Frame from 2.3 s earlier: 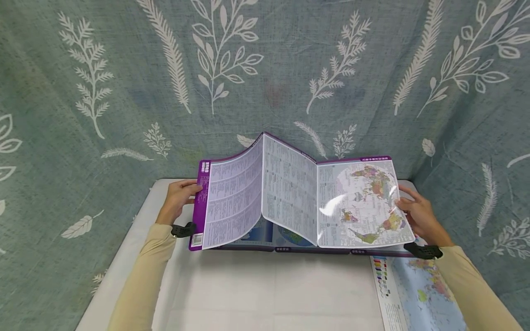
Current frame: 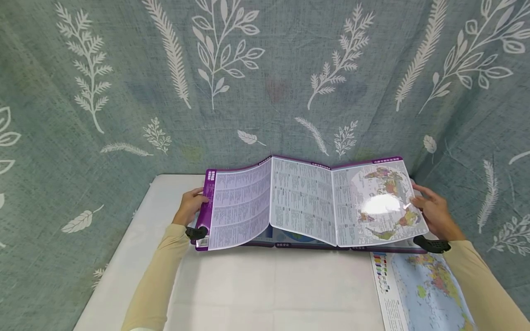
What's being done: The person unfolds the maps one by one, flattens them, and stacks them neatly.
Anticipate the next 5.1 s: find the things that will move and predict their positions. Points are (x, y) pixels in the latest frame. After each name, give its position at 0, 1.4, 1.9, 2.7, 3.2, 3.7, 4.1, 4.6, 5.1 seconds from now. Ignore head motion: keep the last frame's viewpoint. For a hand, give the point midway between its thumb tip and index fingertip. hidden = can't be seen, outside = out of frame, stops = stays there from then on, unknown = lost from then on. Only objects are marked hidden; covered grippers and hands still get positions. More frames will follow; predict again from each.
purple trifold map with text panels: (302, 201) (305, 212) stops
left hand: (198, 193) (189, 195) (192, 198) (196, 202) (207, 195) (226, 198) (240, 202) (266, 208) (292, 218)
right hand: (400, 189) (398, 203) (394, 209) (398, 214) (396, 210) (400, 210) (408, 218) (423, 228) (437, 241)

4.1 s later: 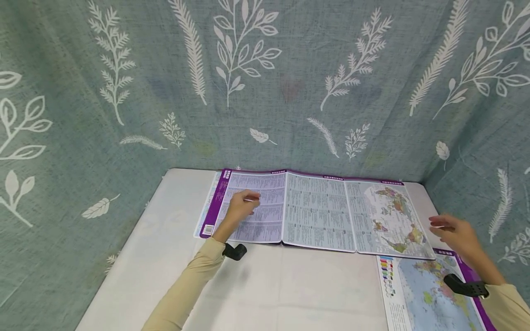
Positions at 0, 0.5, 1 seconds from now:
left hand: (250, 198) (276, 205) (301, 216)
right hand: (418, 222) (433, 233) (447, 247)

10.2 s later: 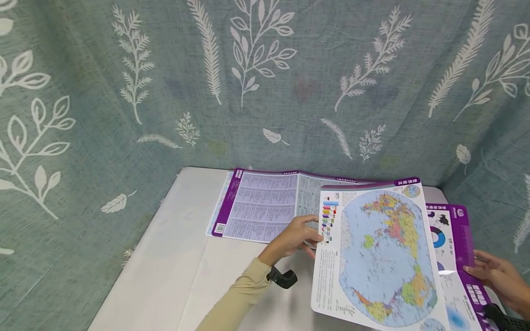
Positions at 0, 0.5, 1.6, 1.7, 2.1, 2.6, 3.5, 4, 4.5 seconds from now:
trifold world map with colorful charts: (392, 255) (388, 250) (385, 240) (384, 239) (376, 235) (365, 229) (352, 219) (344, 212) (335, 205)
left hand: (315, 230) (309, 223) (298, 213) (297, 212) (293, 210) (284, 206) (272, 201) (265, 199) (255, 196)
right hand: (448, 257) (443, 248) (445, 240) (444, 239) (440, 234) (437, 229) (431, 222) (429, 218) (428, 214)

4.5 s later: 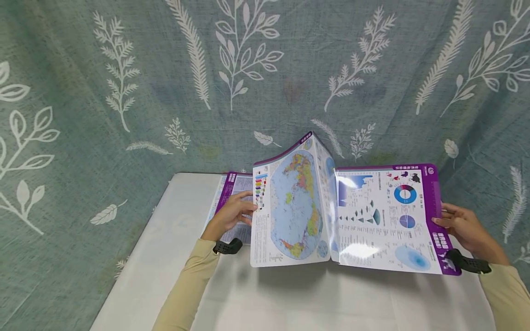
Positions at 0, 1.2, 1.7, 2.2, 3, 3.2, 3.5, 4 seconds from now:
trifold world map with colorful charts: (327, 205) (317, 201) (315, 197) (311, 197) stops
left hand: (248, 199) (234, 197) (231, 195) (226, 195) (219, 195) (217, 194) (214, 194) (212, 193)
right hand: (418, 210) (417, 206) (411, 202) (410, 200) (412, 201) stops

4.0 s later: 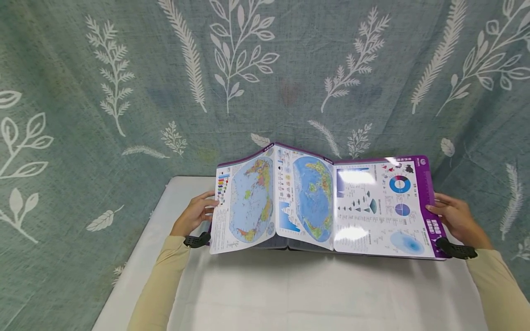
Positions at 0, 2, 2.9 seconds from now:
trifold world map with colorful charts: (305, 200) (311, 209) (311, 214)
right hand: (411, 197) (425, 200) (420, 199)

